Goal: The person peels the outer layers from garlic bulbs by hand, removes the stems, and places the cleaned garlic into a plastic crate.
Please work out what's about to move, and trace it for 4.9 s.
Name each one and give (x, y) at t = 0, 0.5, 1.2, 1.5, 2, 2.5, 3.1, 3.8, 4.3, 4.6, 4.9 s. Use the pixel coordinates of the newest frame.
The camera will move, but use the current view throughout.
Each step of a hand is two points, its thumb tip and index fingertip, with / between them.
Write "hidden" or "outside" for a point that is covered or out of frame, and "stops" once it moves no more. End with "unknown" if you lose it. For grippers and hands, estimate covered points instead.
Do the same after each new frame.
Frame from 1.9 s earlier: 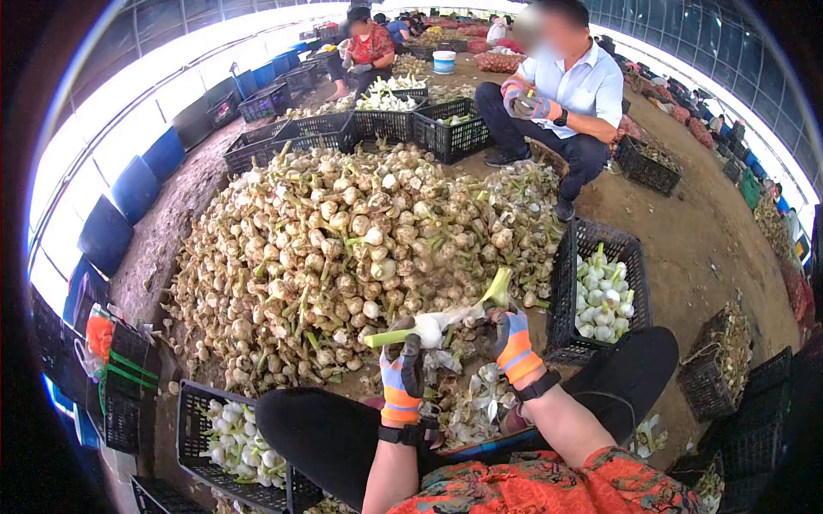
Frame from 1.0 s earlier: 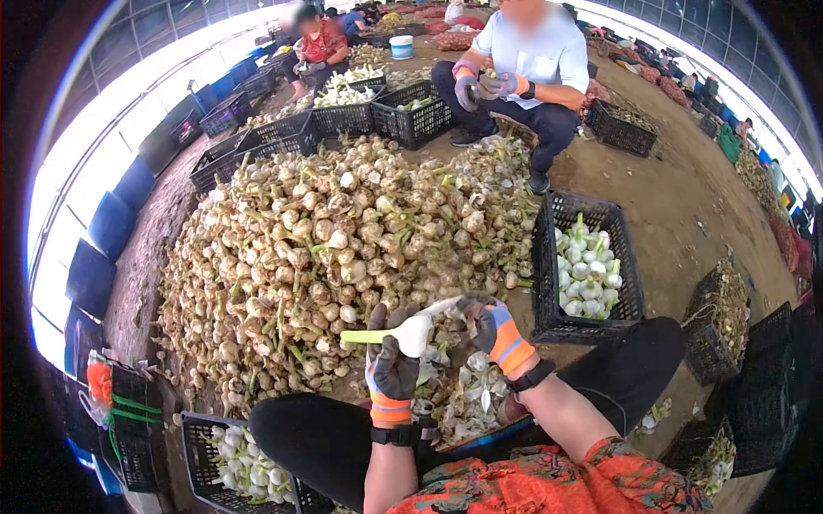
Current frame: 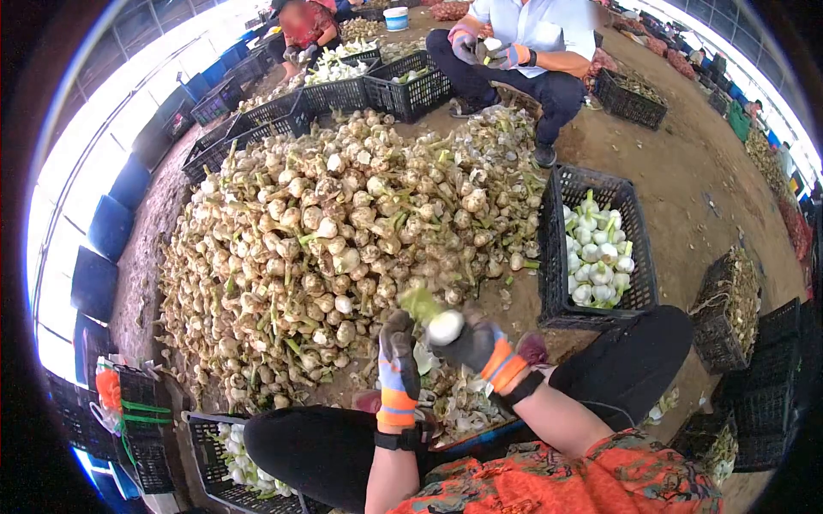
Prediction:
garlic bulb with long green stem: (444, 326) (621, 286) (621, 286) (621, 286) (621, 286) (621, 286) (621, 286) (621, 286) (621, 286) hidden hidden
garlic bulb with thin pale stem: hidden hidden (402, 339) (400, 342) (392, 347) (400, 343) (391, 362) (369, 345) (346, 349) (352, 348) (324, 360)
left hand: (390, 335)/(388, 320) (402, 333)/(385, 317) (403, 347)/(392, 325) (391, 351)/(384, 328) (397, 364)/(378, 337) (396, 362)/(393, 333) (416, 370)/(385, 330) (361, 353)/(358, 335) (328, 357)/(330, 338) (330, 357)/(336, 338) (307, 368)/(308, 346)
right hand: (461, 310)/(438, 306) (464, 270)/(473, 264) (416, 319)/(409, 308) (418, 337)/(409, 317) (424, 354)/(411, 316) (435, 331)/(434, 320) (418, 361)/(404, 337) (406, 357)/(401, 334) (440, 344)/(455, 332) (380, 349)/(375, 332) (396, 336)/(387, 328)

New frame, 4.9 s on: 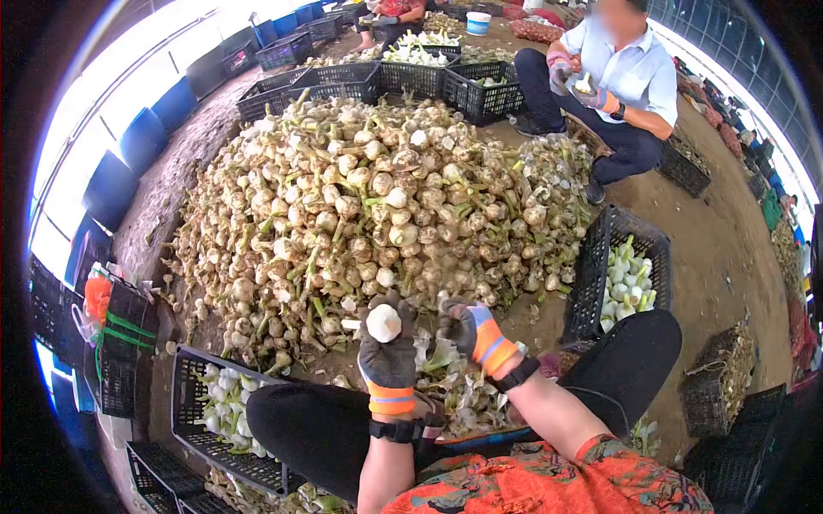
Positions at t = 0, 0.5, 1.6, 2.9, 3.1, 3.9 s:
large garlic bulb with short stem: hidden (404, 240) (426, 313) (439, 320) (436, 324) (440, 339)
left hand: (363, 326)/(369, 305) (281, 344)/(283, 308) (454, 333)/(420, 303) (446, 340)/(446, 313) (438, 364)/(436, 309) (477, 366)/(445, 314)
right hand: (449, 319)/(441, 309) (401, 247)/(405, 230) (447, 303)/(449, 288) (500, 320)/(485, 299) (508, 304)/(499, 292) (480, 348)/(476, 323)

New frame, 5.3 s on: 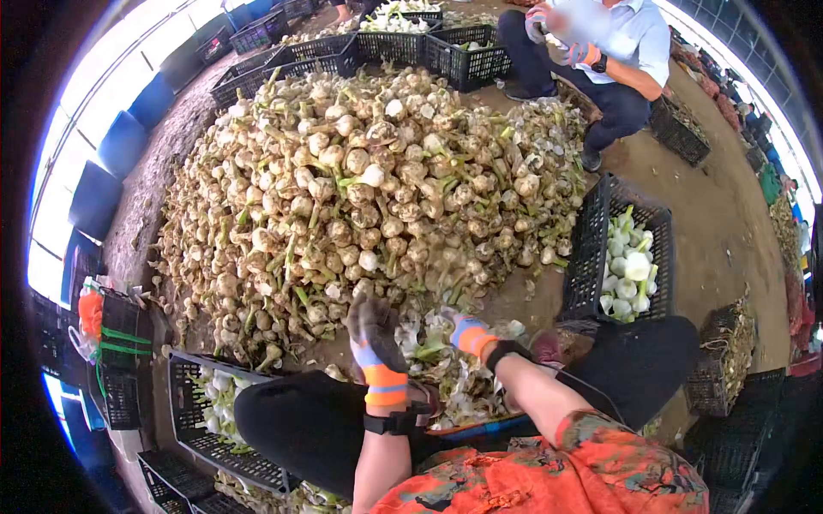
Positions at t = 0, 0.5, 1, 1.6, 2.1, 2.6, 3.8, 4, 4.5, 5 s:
small garlic bulb with stem: hidden (437, 311) (437, 322) (424, 322) (432, 316) (431, 317) (552, 324) (540, 328) (477, 323) (426, 327)
left hand: (363, 310)/(363, 297) (432, 315)/(426, 295) (439, 335)/(415, 311) (420, 333)/(410, 318) (435, 331)/(415, 307) (431, 329)/(406, 305) (554, 346)/(552, 315) (547, 344)/(538, 319) (485, 341)/(475, 311) (432, 348)/(418, 317)
right hand: (463, 313)/(461, 309) (464, 297)/(453, 280) (455, 320)/(451, 301) (455, 326)/(450, 310) (465, 311)/(459, 296) (453, 333)/(451, 309) (567, 334)/(565, 316) (557, 333)/(561, 318) (506, 328)/(502, 313) (455, 317)/(453, 306)

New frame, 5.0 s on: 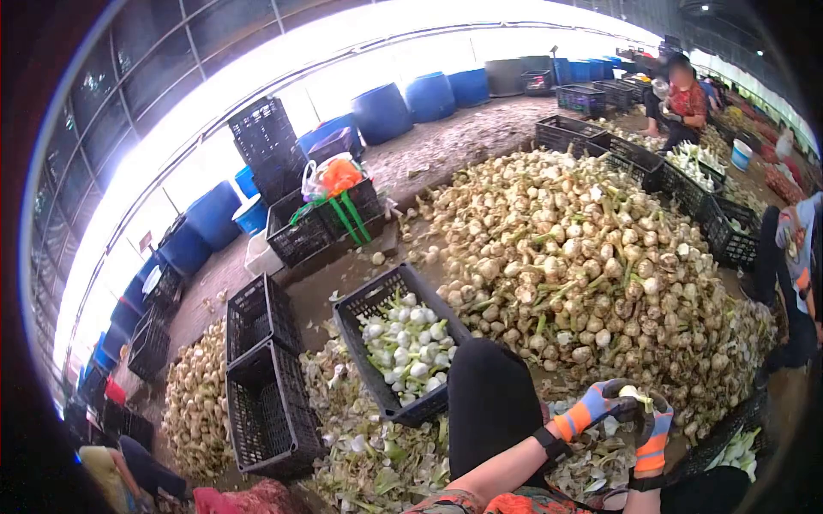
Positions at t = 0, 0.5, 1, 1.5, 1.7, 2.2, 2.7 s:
small garlic bulb with stem: (629, 393) (630, 397) (642, 399) (659, 396) (658, 396) (666, 402) (625, 358)
left hand: (629, 404)/(633, 382) (628, 411)/(637, 386) (643, 416)/(657, 378) (658, 400)/(660, 381) (657, 390)/(661, 378) (663, 397)/(666, 386) (620, 352)/(623, 343)
right hand: (646, 400)/(647, 395) (655, 398)/(656, 388) (652, 412)/(661, 396) (664, 414)/(677, 400) (672, 411)/(681, 403) (671, 409)/(672, 404) (648, 422)/(652, 421)

